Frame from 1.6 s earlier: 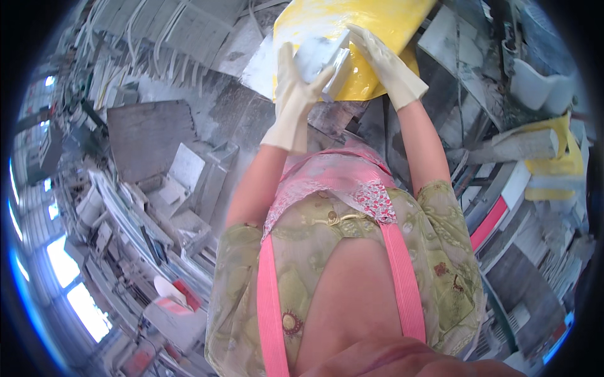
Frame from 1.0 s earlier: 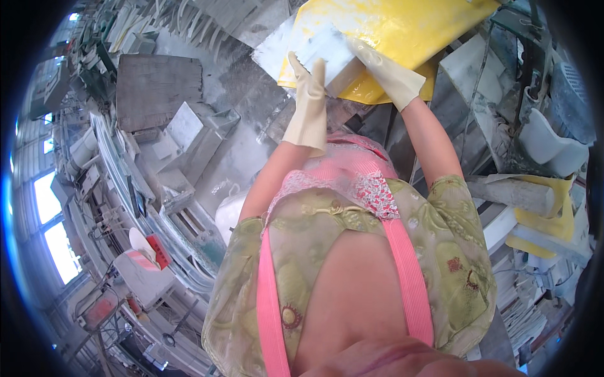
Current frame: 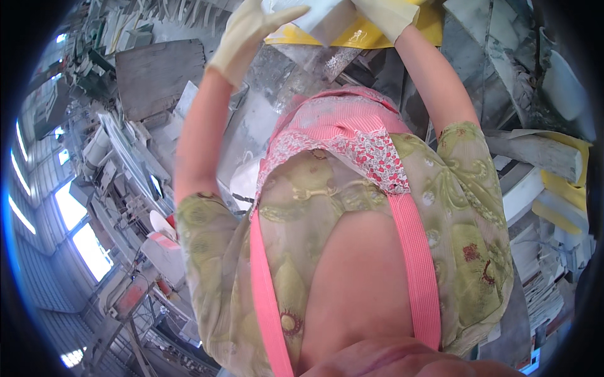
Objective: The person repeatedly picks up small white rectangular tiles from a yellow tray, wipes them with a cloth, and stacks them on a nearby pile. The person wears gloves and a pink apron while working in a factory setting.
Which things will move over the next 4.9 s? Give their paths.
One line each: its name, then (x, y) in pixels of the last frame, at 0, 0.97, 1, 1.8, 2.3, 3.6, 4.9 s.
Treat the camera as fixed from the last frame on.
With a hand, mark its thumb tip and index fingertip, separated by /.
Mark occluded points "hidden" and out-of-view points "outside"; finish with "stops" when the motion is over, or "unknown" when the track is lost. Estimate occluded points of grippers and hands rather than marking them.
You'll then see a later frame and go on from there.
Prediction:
stack of white marble tiles: (321, 16) (260, 8) (251, 10) (150, 23) outside outside outside
left hand: (293, 25)/outside (264, 3)/outside (256, 6)/outside (149, 27)/(162, 19) outside outside outside
right hand: outside (290, 21)/outside (277, 24)/outside (158, 18)/outside outside outside unknown

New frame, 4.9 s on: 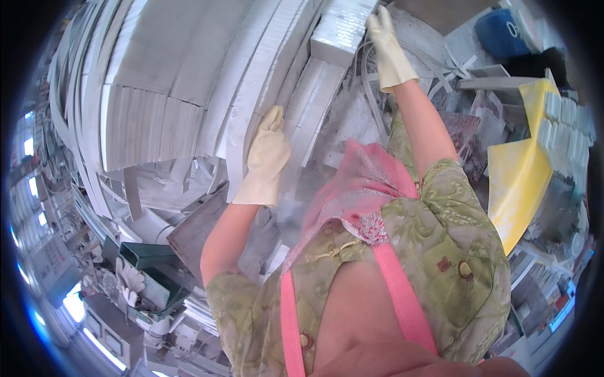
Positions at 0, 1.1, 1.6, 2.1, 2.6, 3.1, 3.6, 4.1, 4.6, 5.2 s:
long white foam strip: (286, 94) (284, 81) (286, 100) (281, 130) (277, 136) (282, 122) (287, 107) stops
left hand: (272, 133)/(273, 116) (285, 130)/(283, 128) (292, 164)/(290, 161) (285, 177)/(283, 171) (283, 178)/(279, 178) (283, 176)/(281, 173) (310, 199)/(308, 200) (378, 218)/(362, 227) (422, 298)/(412, 295) (472, 304)/(469, 300)
right hand: (355, 30)/(366, 2) (439, 74)/(437, 65) (431, 73)/(427, 67) (342, 60)/(365, 36) (321, 48)/(322, 28) (325, 52)/(321, 33) (427, 207)/(430, 204) (427, 225)/(418, 225) (391, 299)/(385, 293) (441, 297)/(439, 293)

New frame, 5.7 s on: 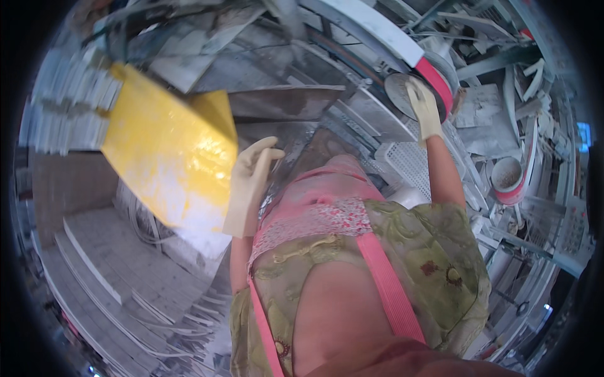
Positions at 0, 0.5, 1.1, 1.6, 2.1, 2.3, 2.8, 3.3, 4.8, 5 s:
second stack of white marble tiles: hidden hidden hidden (324, 43) (215, 192) (209, 193) (206, 189) (209, 188) (188, 177) (197, 182)
left hand: (269, 146)/(274, 139) (351, 92)/(345, 89) (343, 98)/(336, 96) (280, 145)/(275, 141) (195, 183)/(200, 178) (194, 189)/(193, 188) (206, 176)/(197, 188) (207, 177)/(200, 187) (199, 161)/(188, 172) (192, 170)/(176, 184)
right hand: (406, 88)/(408, 78) (399, 66)/(397, 43) (385, 48)/(376, 25) (330, 37)/(322, 38) (235, 201)/(202, 192) (304, 103)/(278, 91) (366, 33)/(357, 13) (358, 25)/(340, 4) (238, 144)/(222, 127) (293, 44)/(287, 39)

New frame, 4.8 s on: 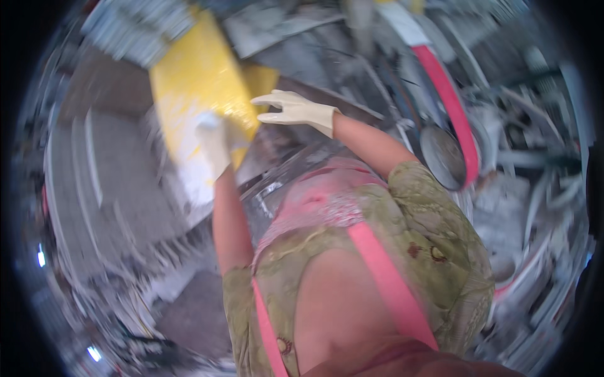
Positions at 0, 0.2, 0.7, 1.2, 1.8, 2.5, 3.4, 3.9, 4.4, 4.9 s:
second stack of white marble tiles: (211, 128) (217, 136) (214, 144) (216, 139) (218, 133) (217, 137) (217, 131) (217, 138) (213, 145) (216, 136)
white marble tile: hidden hidden hidden (439, 80) (446, 105) (424, 73) (229, 130) hidden hidden hidden
white marble tile: hidden hidden hidden hidden hidden hidden (394, 13) (398, 9) (404, 31) (425, 54)
left hand: (226, 120)/(214, 124) (217, 124)/(198, 129) (210, 135)/(196, 134) (213, 129)/(201, 128) (216, 120)/(206, 122) (214, 123)/(207, 122) (222, 113)/(216, 116) (217, 130)/(187, 140) (213, 136)/(185, 147) (219, 125)/(193, 127)
right hand: (264, 121)/(259, 101) (352, 57)/(350, 51) (372, 11)/(384, 3) (400, 44)/(407, 35) (444, 109)/(443, 86) (433, 86)/(430, 61) (217, 152)/(212, 121) (375, 14)/(379, 11) (391, 40)/(399, 26) (422, 71)/(414, 54)

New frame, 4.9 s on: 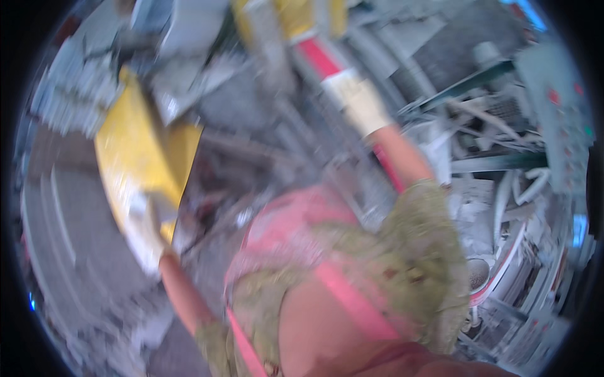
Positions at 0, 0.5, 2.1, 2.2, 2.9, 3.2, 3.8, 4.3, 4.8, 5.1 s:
second stack of white marble tiles: (153, 207) (152, 204) (158, 203) (157, 204) (162, 189) (160, 188) (164, 200) (176, 195) (185, 207) (172, 210)
white marble tile: (342, 88) (282, 95) hidden hidden hidden hidden hidden hidden hidden hidden
left hand: (151, 199)/(133, 199) (151, 190)/(139, 192) (175, 193)/(160, 219) (173, 192)/(161, 215) (179, 181)/(160, 224) (180, 183)/(160, 216) (171, 190)/(158, 207) (175, 239)/(157, 234) (138, 298)/(138, 296) (123, 287)/(121, 285)
right hand: (347, 103)/(337, 86) (295, 86)/(294, 86) (138, 192)/(130, 192) (139, 191)/(127, 191) (140, 169)/(150, 188) (141, 174)/(151, 190) (172, 191)/(151, 211) (184, 185)/(157, 192) (190, 216)/(174, 191) (177, 221)/(168, 197)

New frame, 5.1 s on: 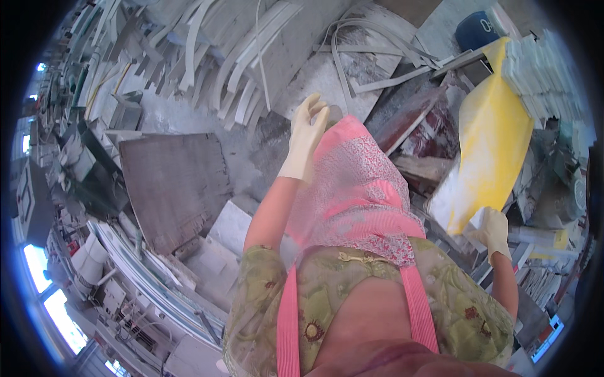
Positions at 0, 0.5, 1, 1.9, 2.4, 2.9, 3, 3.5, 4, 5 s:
second stack of white marble tiles: (478, 224) (456, 214) (461, 120) (446, 7) outside outside outside outside outside outside
left hand: (324, 109)/(313, 96) (306, 24)/(300, 25) outside outside outside outside outside outside outside outside
right hand: (471, 231)/(486, 218) (461, 219)/(464, 213) (444, 124)/(463, 116) (440, 2)/(454, 9) outside outside outside outside unknown

